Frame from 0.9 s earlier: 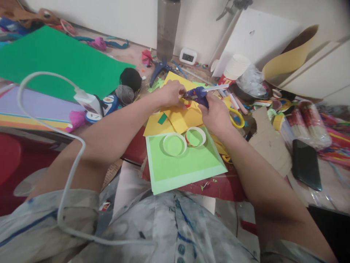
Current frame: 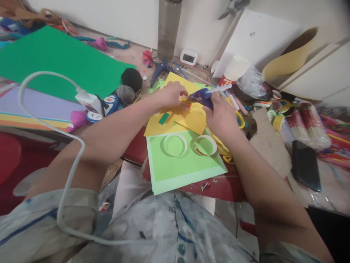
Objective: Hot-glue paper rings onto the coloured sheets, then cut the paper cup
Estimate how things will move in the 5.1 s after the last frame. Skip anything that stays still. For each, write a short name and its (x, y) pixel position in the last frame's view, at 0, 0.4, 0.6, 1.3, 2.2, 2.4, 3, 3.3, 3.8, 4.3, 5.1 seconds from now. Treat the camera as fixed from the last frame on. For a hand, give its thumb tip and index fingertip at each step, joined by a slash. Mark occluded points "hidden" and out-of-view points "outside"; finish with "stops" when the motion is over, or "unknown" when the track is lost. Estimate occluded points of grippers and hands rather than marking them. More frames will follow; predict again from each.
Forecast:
blue hot glue gun: (202, 96) (202, 95) (204, 97) (206, 98) (206, 97) (206, 98) (205, 100) (209, 94) (212, 89) (208, 92) (212, 94)
left hand: (187, 110)/(189, 99) (188, 111)/(187, 98) (188, 111)/(186, 96) (186, 109)/(184, 95) (180, 83)/(177, 86) (178, 83)/(176, 88) (178, 85)/(175, 89) (177, 80)/(174, 82) (176, 81)/(173, 82) (180, 74)/(174, 84) (184, 105)/(183, 95)
right hand: (204, 106)/(204, 98) (203, 106)/(202, 99) (206, 109)/(204, 100) (207, 108)/(206, 102) (206, 109)/(205, 103) (205, 108)/(205, 105) (204, 110)/(202, 104) (208, 105)/(206, 97) (210, 100)/(208, 95) (208, 104)/(206, 100) (210, 105)/(209, 99)

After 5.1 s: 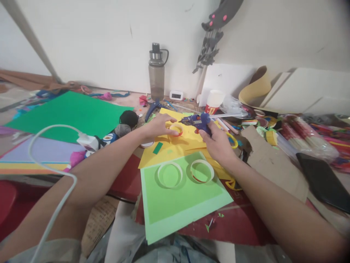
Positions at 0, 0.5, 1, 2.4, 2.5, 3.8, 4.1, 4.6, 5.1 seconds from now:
blue hot glue gun: (199, 121) (194, 118) (194, 126) stops
small yellow and red paper cup ring: (176, 130) (175, 129) (175, 132) (174, 133) (174, 132) (172, 133) (172, 132) (170, 133) (168, 134)
left hand: (177, 133)/(176, 124) (177, 135)/(176, 127) (178, 137)/(175, 127) (181, 138)/(176, 129) stops

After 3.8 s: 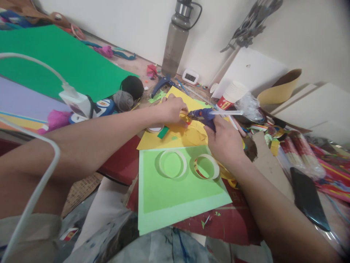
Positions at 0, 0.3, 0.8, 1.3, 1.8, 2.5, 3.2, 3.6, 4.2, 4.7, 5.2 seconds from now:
blue hot glue gun: (205, 116) (203, 116) (204, 116) (204, 117) (208, 117) (213, 114) (204, 119) (205, 117) (210, 115) (207, 119) (209, 118)
small yellow and red paper cup ring: (185, 118) (184, 116) (183, 117) (182, 117) (184, 117) (181, 121) (199, 130) stops
left hand: (187, 128)/(185, 115) (188, 127)/(184, 112) (188, 126)/(185, 112) (188, 126)/(185, 113) (188, 125)/(183, 110) (187, 119)/(185, 106) (179, 109)/(178, 111) (180, 107)/(180, 110) (183, 109)/(179, 112) (184, 112)/(180, 114) (191, 114)/(187, 115)
right hand: (206, 126)/(205, 119) (206, 127)/(205, 118) (205, 126)/(206, 118) (205, 127)/(205, 119) (210, 126)/(208, 122) (214, 125)/(213, 118) (206, 129)/(204, 125) (209, 126)/(206, 123) (214, 124)/(212, 117) (214, 128)/(212, 123) (215, 127)/(212, 123)

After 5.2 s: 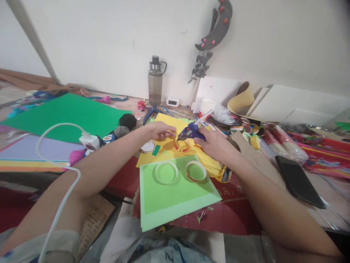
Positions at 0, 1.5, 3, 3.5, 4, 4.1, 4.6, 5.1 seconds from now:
small yellow and red paper cup ring: (181, 145) (164, 138) (167, 140) stops
left hand: (178, 131)/(174, 132) (168, 143)/(173, 136) (174, 146)/(176, 132) (175, 146)/(177, 133) stops
right hand: (196, 137)/(195, 134) (188, 141)/(187, 138) (191, 141)/(192, 139) stops

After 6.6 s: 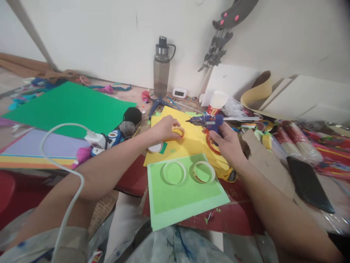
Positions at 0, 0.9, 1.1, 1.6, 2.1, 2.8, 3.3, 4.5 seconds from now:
left hand: (180, 138)/(179, 128) (180, 138)/(181, 126) (181, 136)/(182, 128) (181, 135)/(182, 127) (184, 139)/(185, 127) (178, 137)/(183, 122) (177, 139)/(184, 124) (176, 132)/(176, 118)

